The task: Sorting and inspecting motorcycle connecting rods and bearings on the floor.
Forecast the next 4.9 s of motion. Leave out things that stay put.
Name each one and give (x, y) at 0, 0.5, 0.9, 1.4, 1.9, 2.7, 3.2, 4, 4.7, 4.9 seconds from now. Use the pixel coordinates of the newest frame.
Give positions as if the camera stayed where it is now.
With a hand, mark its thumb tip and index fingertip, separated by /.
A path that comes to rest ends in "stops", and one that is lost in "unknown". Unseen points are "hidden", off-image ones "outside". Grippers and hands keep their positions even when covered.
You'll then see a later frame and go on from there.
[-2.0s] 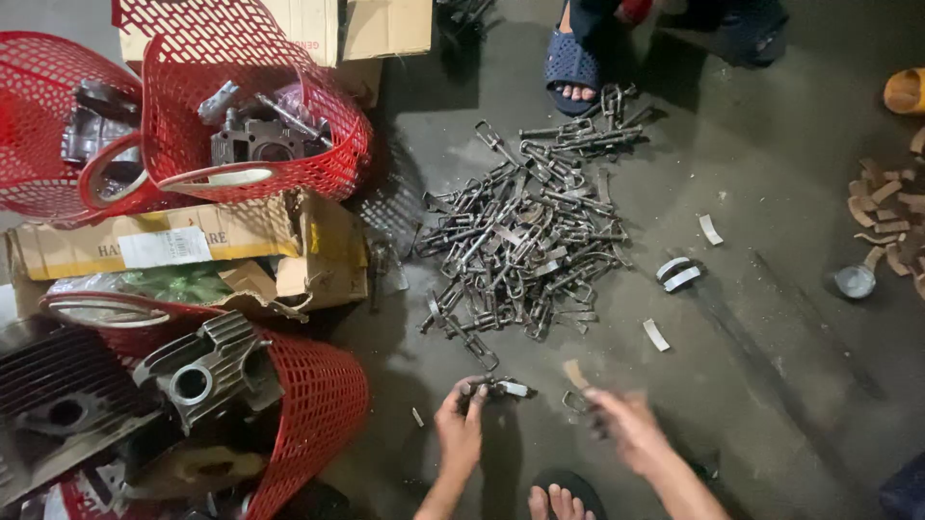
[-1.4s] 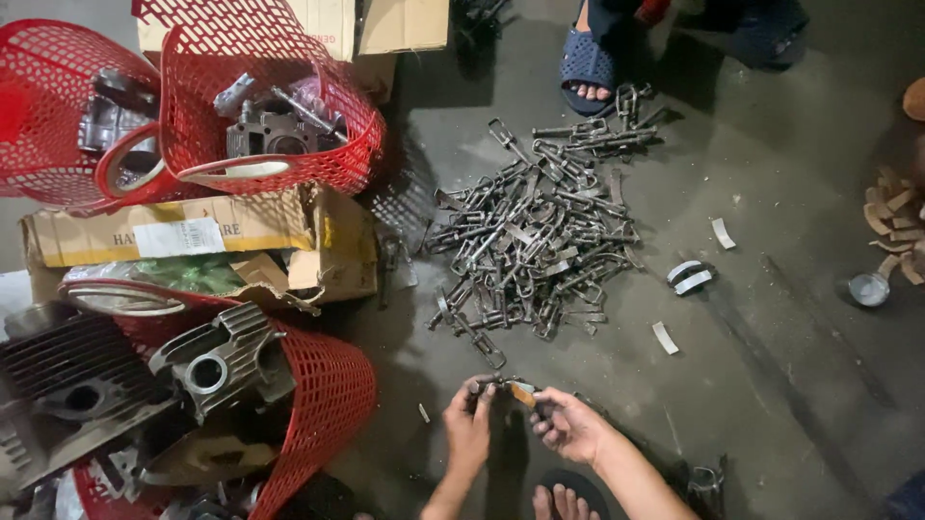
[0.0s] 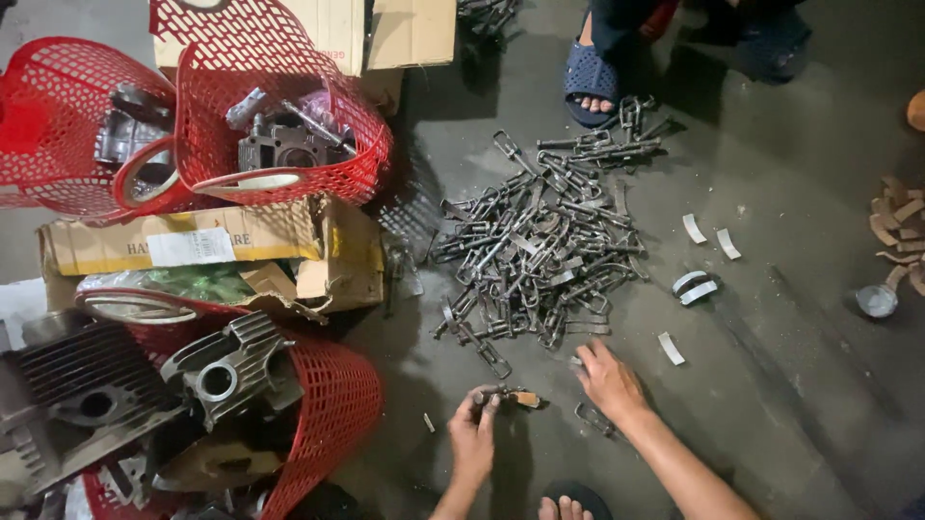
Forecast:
metal screw clamp: (487, 397) (489, 397) (491, 396) (496, 398) (511, 401) (526, 442) outside outside outside outside
curved metal clutch shoe: (522, 402) (524, 402) (524, 401) (522, 402) (492, 396) (501, 425) outside outside outside outside
curved brown and white friction lining: (528, 399) hidden hidden hidden hidden (515, 419) outside outside outside outside
curved steel backing strip: (578, 363) (531, 399) (530, 398) (525, 398) hidden hidden hidden hidden hidden hidden
left hand: (494, 400)/(495, 392) (495, 399)/(494, 391) (498, 399)/(497, 391) (504, 402)/(501, 388) (521, 409)/(473, 377) (517, 437)/(500, 402) outside outside outside outside
right hand: (574, 370)/(581, 354) (550, 409)/(555, 397) (549, 412)/(548, 393) (536, 413)/(533, 385) (521, 411)/(512, 388) (539, 445)/(552, 439) outside/(498, 506) outside outside/(477, 517) outside

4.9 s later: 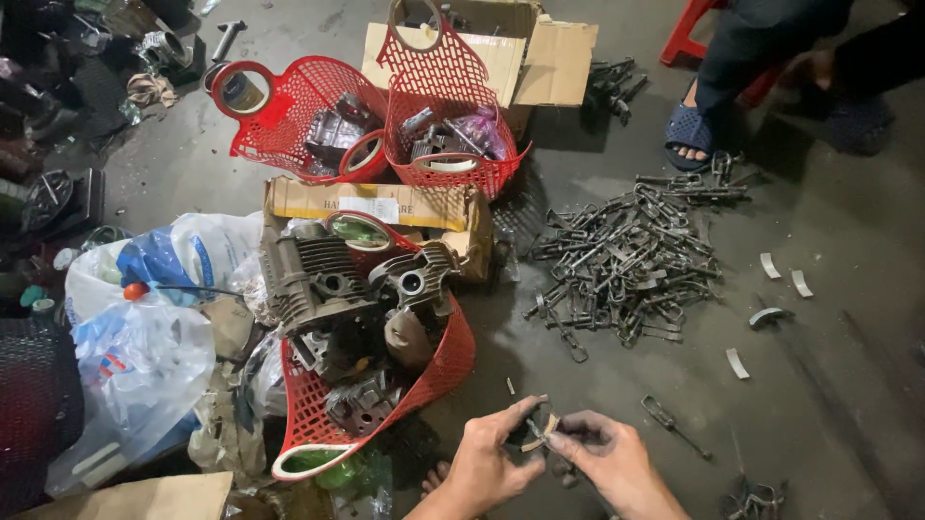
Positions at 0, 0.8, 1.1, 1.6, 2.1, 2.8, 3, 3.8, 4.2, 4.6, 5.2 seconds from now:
metal screw clamp: (546, 441) (540, 419) (543, 420) (542, 417) (540, 414) (545, 428) (546, 427) (540, 436) (536, 417) (539, 424) (541, 410)
curved metal clutch shoe: (525, 435) (510, 407) (509, 404) (506, 404) (507, 405) (513, 411) (514, 411) (520, 418) (500, 395) stops
curved brown and white friction lining: (542, 436) (526, 408) (524, 406) (521, 405) (523, 405) (526, 415) (529, 415) (530, 421) (507, 398) stops
long bolt with metal loop: (673, 426) (673, 426) (673, 426) (673, 426) (673, 426) (673, 426) (673, 426) (673, 426) (659, 419) (648, 413) (598, 417)
left hand: (536, 458)/(539, 398) (522, 430)/(522, 369) (518, 425)/(519, 365) (517, 426)/(517, 365) (519, 427)/(518, 368) (520, 433)/(525, 384) (523, 436)/(527, 384) (523, 442)/(527, 395) (510, 416)/(513, 387) (511, 421)/(519, 376) (516, 417)/(522, 391)
right hand: (557, 441)/(555, 433) (570, 446)/(579, 445) (568, 447)/(581, 438) (570, 438)/(573, 433) (579, 426)/(575, 451) (557, 451)/(565, 450) (557, 456)/(563, 472) (544, 476)/(560, 462) (606, 367)/(619, 372) (651, 428)/(668, 409) (560, 439)/(588, 403)

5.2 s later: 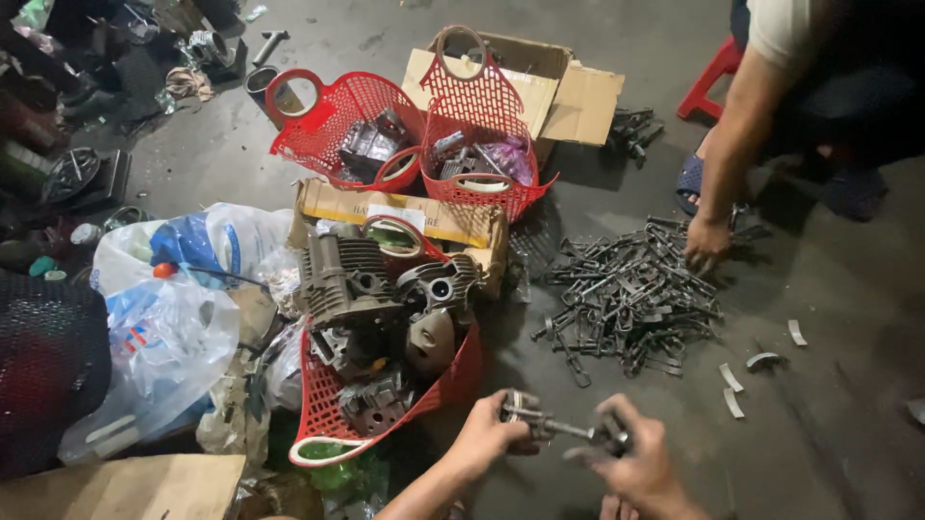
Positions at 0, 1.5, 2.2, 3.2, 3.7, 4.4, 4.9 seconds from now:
metal screw clamp: (552, 425) (543, 414) (532, 422) (541, 420) (546, 425) (655, 456) (704, 495)
curved metal clutch shoe: (510, 409) (505, 407) (513, 415) (516, 397) (525, 406) (628, 449) (695, 506)
curved brown and white friction lining: (517, 407) (515, 405) (521, 410) (523, 404) (535, 413) (635, 448) hidden
long bolt with metal loop: (611, 433) (601, 426) (582, 447) (590, 450) (603, 453) (693, 473) (719, 448)
left hand: (528, 429)/(535, 405) (525, 429)/(525, 400) (522, 433)/(526, 389) (523, 422)/(524, 356) (518, 448)/(519, 334) (467, 492)/(489, 461) (476, 490)/(487, 481)
right hand: (569, 454)/(599, 422) (590, 413)/(597, 412) (586, 431)/(567, 461) (589, 422)/(586, 446) (611, 431)/(624, 456) (674, 498)/(685, 483) (703, 472)/(721, 461)

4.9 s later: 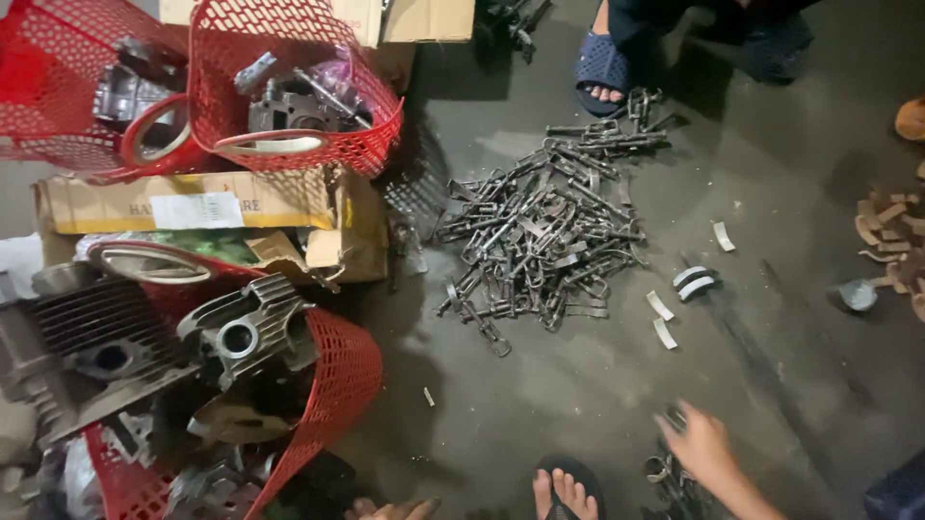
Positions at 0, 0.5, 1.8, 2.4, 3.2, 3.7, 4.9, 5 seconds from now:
long bolt with metal loop: (675, 420) (613, 392) stops
dark metal screw clamp: hidden hidden (486, 397) (493, 404) (458, 301) (449, 272) stops
metal screw clamp: (488, 332) (488, 332) (488, 332) (488, 332) (488, 332) (504, 347) (500, 387) (501, 388)
curved metal clutch shoe: (697, 286) (697, 286) (723, 321) (533, 411) (578, 392) (556, 394) (530, 390) (530, 390)
left hand: (414, 519)/(429, 497) (468, 496)/(477, 460) (474, 386)/(476, 395) (487, 393)/(495, 397) (473, 309)/(449, 297) (501, 336)/(481, 340) (509, 387)/(501, 386) (509, 388)/(503, 386)
right hand: (661, 420)/(679, 402) (566, 320)/(575, 336) (735, 329)/(741, 327) (559, 419)/(562, 405) (597, 417)/(602, 411) (576, 413)/(583, 403) (590, 389)/(602, 375) (656, 348)/(665, 346)

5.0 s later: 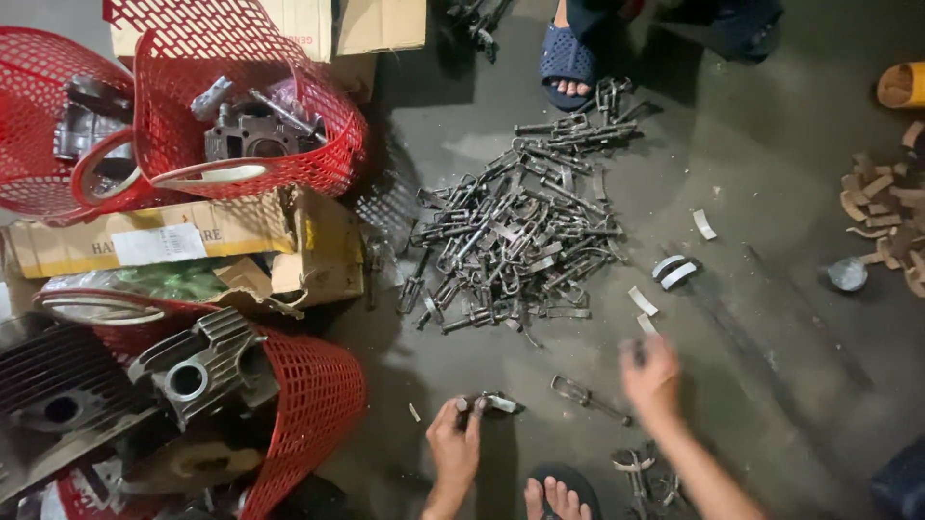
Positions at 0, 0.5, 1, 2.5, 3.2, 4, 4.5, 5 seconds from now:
curved metal clutch shoe: (500, 403) (503, 403) (500, 402) (488, 411) (488, 411) (490, 408) (490, 408) (462, 406)
curved brown and white friction lining: (647, 325) (647, 325) (634, 341) (493, 410) (489, 411) hidden hidden hidden
curved steel backing strip: (568, 312) (568, 312) (568, 312) (568, 312) (527, 412) (495, 407) (489, 404) (484, 400)
left hand: (477, 403)/(471, 402) (478, 403)/(470, 400) (474, 403)/(469, 402) (465, 407)/(462, 407) (467, 405)/(462, 407) (472, 409)/(465, 408) (476, 417)/(467, 400) (493, 415)/(448, 389)
right hand: (627, 346)/(636, 343) (667, 321)/(685, 321) (634, 357)/(650, 357) (573, 332)/(578, 311) (534, 417)/(546, 408) (522, 431)/(506, 402) (501, 421)/(499, 393) (486, 427)/(477, 403)

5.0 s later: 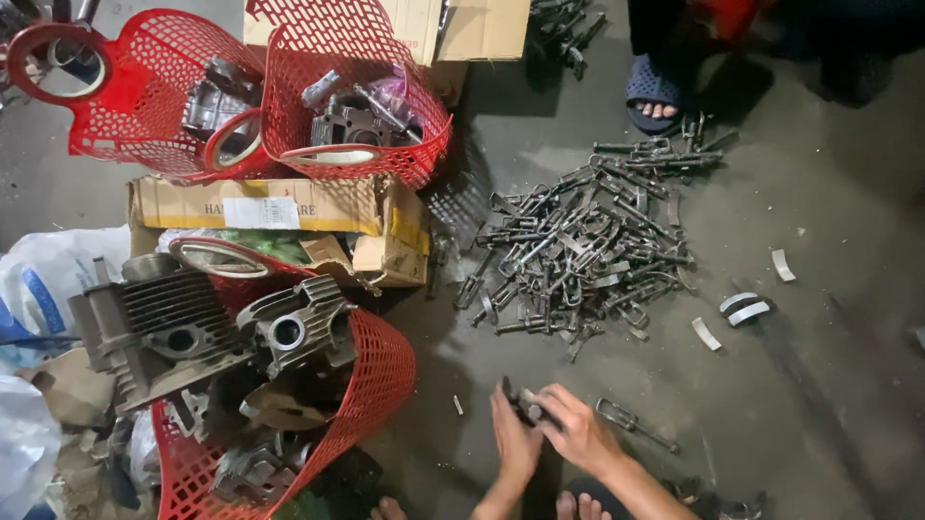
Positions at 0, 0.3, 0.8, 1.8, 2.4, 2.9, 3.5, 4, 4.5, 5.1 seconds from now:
metal screw clamp: (532, 410) (553, 418) (553, 422) outside outside outside (485, 500) (484, 491) (486, 499) (499, 501)
curved metal clutch shoe: (515, 400) (525, 401) (528, 392) outside (479, 517) (473, 511) (437, 512) (431, 517) outside outside
curved brown and white friction lining: hidden hidden hidden (503, 513) (511, 511) (505, 507) (459, 516) (454, 516) outside outside
left hand: (540, 415)/(500, 382) (539, 410)/(521, 385) (534, 411)/(529, 374) outside outside/(482, 516) outside/(478, 509) outside/(442, 476) outside/(438, 467) outside/(441, 479) outside/(458, 485)
right hand: (540, 422)/(534, 398) (559, 434)/(560, 413) (576, 442)/(584, 416) (515, 501)/(521, 486) (522, 499)/(526, 490) (517, 502)/(519, 484) (524, 518)/(539, 496) (533, 501)/(535, 490) (538, 499)/(542, 495) (544, 511)/(550, 491)

